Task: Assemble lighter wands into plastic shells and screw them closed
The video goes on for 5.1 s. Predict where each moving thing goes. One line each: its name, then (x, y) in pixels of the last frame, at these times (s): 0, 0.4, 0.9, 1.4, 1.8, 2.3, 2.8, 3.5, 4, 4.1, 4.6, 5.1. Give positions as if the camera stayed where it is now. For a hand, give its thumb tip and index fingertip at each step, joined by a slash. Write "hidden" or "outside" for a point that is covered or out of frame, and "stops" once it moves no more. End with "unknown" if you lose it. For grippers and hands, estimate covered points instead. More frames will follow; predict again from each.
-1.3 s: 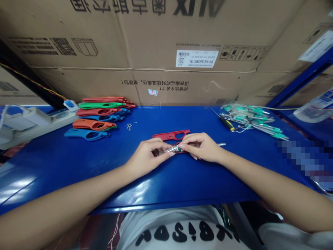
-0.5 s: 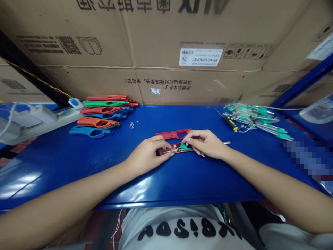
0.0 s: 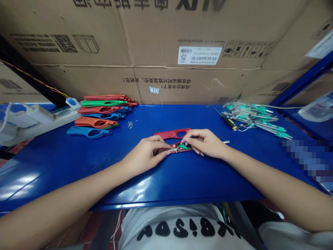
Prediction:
red plastic shell cover half: (173, 133) (173, 133) (173, 133) (173, 133) (173, 133) (173, 133) (173, 133) (173, 134) (176, 132) (176, 132) (179, 142) (178, 148)
left hand: (171, 152)/(175, 149) (170, 151)/(174, 148) (170, 151)/(174, 149) (169, 150)/(173, 150) (170, 150)/(174, 149) (169, 151)/(174, 149) (169, 151)/(173, 149) (168, 151)/(173, 149) (167, 147)/(170, 138) (165, 144)/(170, 132) (168, 150)/(173, 141) (168, 154)/(172, 148)
right hand: (184, 140)/(183, 144) (184, 142)/(180, 143) (186, 150)/(177, 150) (186, 152)/(175, 151) (186, 152)/(176, 149) (185, 149)/(178, 147) (185, 149)/(177, 147) (193, 135)/(184, 135) (191, 134)/(192, 134) (191, 132)/(192, 132) (187, 145)/(182, 135) (187, 153)/(182, 143)

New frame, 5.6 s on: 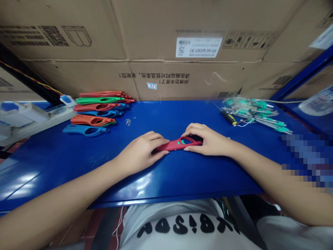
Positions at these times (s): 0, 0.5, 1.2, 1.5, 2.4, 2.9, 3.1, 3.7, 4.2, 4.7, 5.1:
red plastic shell cover half: (176, 144) (175, 145) (175, 141) (175, 142) (176, 133) (175, 143) (174, 142) (173, 136) (167, 144) (163, 140) (166, 146)
red plastic shell base half: (176, 149) (175, 149) (175, 145) (175, 145) (176, 137) (175, 146) (174, 145) (173, 138) (168, 146) (164, 143) (166, 148)
metal lighter wand with green collar: hidden hidden hidden hidden hidden (208, 137) (208, 137) (200, 138) (194, 139) (191, 135) (187, 141)
left hand: (168, 152)/(172, 144) (168, 152)/(171, 144) (167, 148)/(169, 141) (167, 148)/(169, 142) (166, 143)/(168, 128) (170, 152)/(171, 144) (171, 152)/(172, 147) (165, 143)/(167, 135) (168, 150)/(172, 142) (165, 146)/(170, 139) (167, 151)/(173, 144)
right hand: (185, 149)/(182, 140) (185, 151)/(181, 140) (186, 145)/(182, 141) (185, 145)/(182, 142) (192, 135)/(192, 133) (187, 147)/(183, 141) (186, 142)/(186, 142) (193, 136)/(193, 135) (188, 143)/(185, 132) (194, 138)/(192, 136) (187, 143)/(186, 141)

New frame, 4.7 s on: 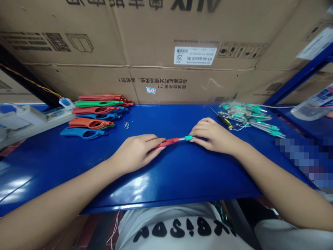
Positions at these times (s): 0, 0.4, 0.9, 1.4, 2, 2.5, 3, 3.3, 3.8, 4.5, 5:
red plastic shell cover half: (161, 144) (164, 149) (162, 148) (163, 151) (167, 150) (169, 147) (168, 147) (168, 147) (177, 147) stops
red plastic shell base half: (162, 146) (164, 151) (162, 150) (163, 153) (168, 152) hidden hidden hidden hidden hidden hidden
metal lighter wand with green collar: (188, 138) (185, 145) (186, 142) (185, 148) (191, 143) (201, 142) (217, 138) (217, 139) (202, 142) (224, 138) (224, 138)
black and yellow screwdriver: (224, 120) (224, 120) (224, 120) (224, 120) (224, 120) (221, 117) (158, 122) (148, 118) (191, 122) (184, 126) (183, 122)
small silver screw: hidden hidden hidden hidden hidden hidden hidden hidden (175, 145) (166, 151) (159, 139)
left hand: (163, 149)/(167, 142) (165, 154)/(171, 148) (167, 153)/(173, 146) (167, 157)/(173, 151) (168, 159)/(173, 142) (158, 153)/(165, 142) (161, 154)/(165, 144) (158, 155)/(164, 143) (168, 156)/(170, 140) (167, 155)/(168, 153) (160, 138)/(163, 136)
right hand: (191, 141)/(189, 139) (184, 146)/(183, 145) (186, 145)/(183, 143) (183, 150)/(181, 149) (188, 146)/(189, 145) (220, 124)/(224, 119) (163, 121)/(160, 122) (155, 114)/(153, 117) (203, 98)/(197, 111) (198, 103)/(189, 117) (200, 102)/(190, 114)

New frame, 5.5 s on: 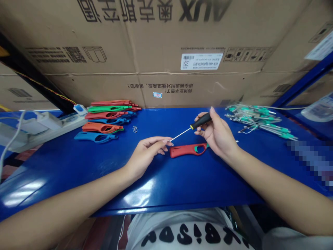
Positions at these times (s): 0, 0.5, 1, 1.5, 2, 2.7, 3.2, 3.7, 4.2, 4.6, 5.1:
metal lighter wand with green collar: (237, 141) hidden hidden hidden hidden (233, 143) (231, 141) (229, 141) (228, 141) (230, 142) (234, 142)
black and yellow screwdriver: (196, 124) (196, 127) (196, 129) (184, 134) (188, 135) (184, 131) (183, 132) (179, 134) (177, 138) (177, 135) (182, 137)
small silver screw: (170, 142) (171, 148) (173, 149) (178, 160) (178, 158) (172, 152) (173, 152) (173, 152) (173, 153) (174, 153) hidden
left hand: (168, 141)/(172, 139) (175, 150)/(176, 150) (176, 152)/(176, 154) (182, 162)/(182, 163) (182, 160)/(182, 160) (177, 160)/(179, 145) (176, 159)/(179, 149) (176, 160)/(176, 153) (176, 159)/(176, 153) (176, 159)/(178, 155) (177, 160)/(180, 153)
right hand: (211, 106)/(200, 116) (211, 106)/(199, 118) (210, 106)/(200, 118) (178, 129)/(179, 109) (187, 135)/(187, 105) (182, 134)/(189, 105) (181, 136)/(184, 108) (181, 144)/(178, 112) (179, 146)/(174, 120) (179, 143)/(172, 113) (178, 142)/(176, 117)

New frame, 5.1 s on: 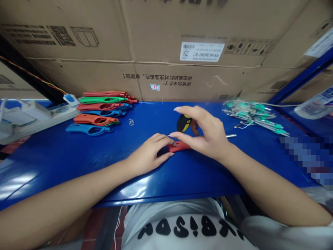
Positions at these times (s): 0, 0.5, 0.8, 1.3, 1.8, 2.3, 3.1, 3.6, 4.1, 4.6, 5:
right hand: (176, 134)/(174, 108) (186, 126)/(174, 106) (181, 126)/(174, 104) (183, 127)/(171, 107) (191, 120)/(176, 105) (186, 125)/(178, 115) (186, 124)/(177, 111) (192, 116)/(177, 110) (183, 125)/(176, 110) (188, 119)/(176, 102) (181, 125)/(176, 108)

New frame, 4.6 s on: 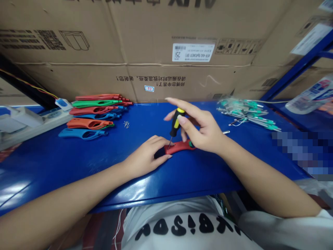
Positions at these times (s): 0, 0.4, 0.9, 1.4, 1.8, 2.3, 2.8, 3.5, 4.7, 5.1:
red plastic shell cover half: (181, 146) (181, 146) (181, 146) (181, 146) (181, 146) (180, 146) (181, 148) (172, 143) (162, 103) (161, 103)
metal lighter wand with green collar: (226, 133) (226, 133) (224, 133) (228, 132) (226, 133) (227, 133) (234, 138) (205, 142) (183, 101) (183, 102)
black and yellow screwdriver: (175, 126) (177, 127) (175, 127) (179, 127) (175, 130) (174, 130) (174, 132) (209, 102) (218, 118) (223, 116)
left hand: (172, 156)/(175, 147) (171, 156)/(175, 147) (171, 156)/(175, 147) (171, 156)/(174, 147) (171, 156)/(175, 147) (172, 156)/(175, 147) (171, 156)/(176, 148) (159, 150)/(167, 138) (156, 105)/(156, 104) (133, 97)/(130, 97)
right hand: (180, 120)/(168, 103) (174, 125)/(168, 109) (182, 121)/(166, 107) (172, 130)/(167, 115) (175, 127)/(163, 112) (178, 123)/(162, 113) (174, 132)/(162, 119) (205, 98)/(202, 88) (216, 125)/(214, 118) (224, 124)/(221, 120)

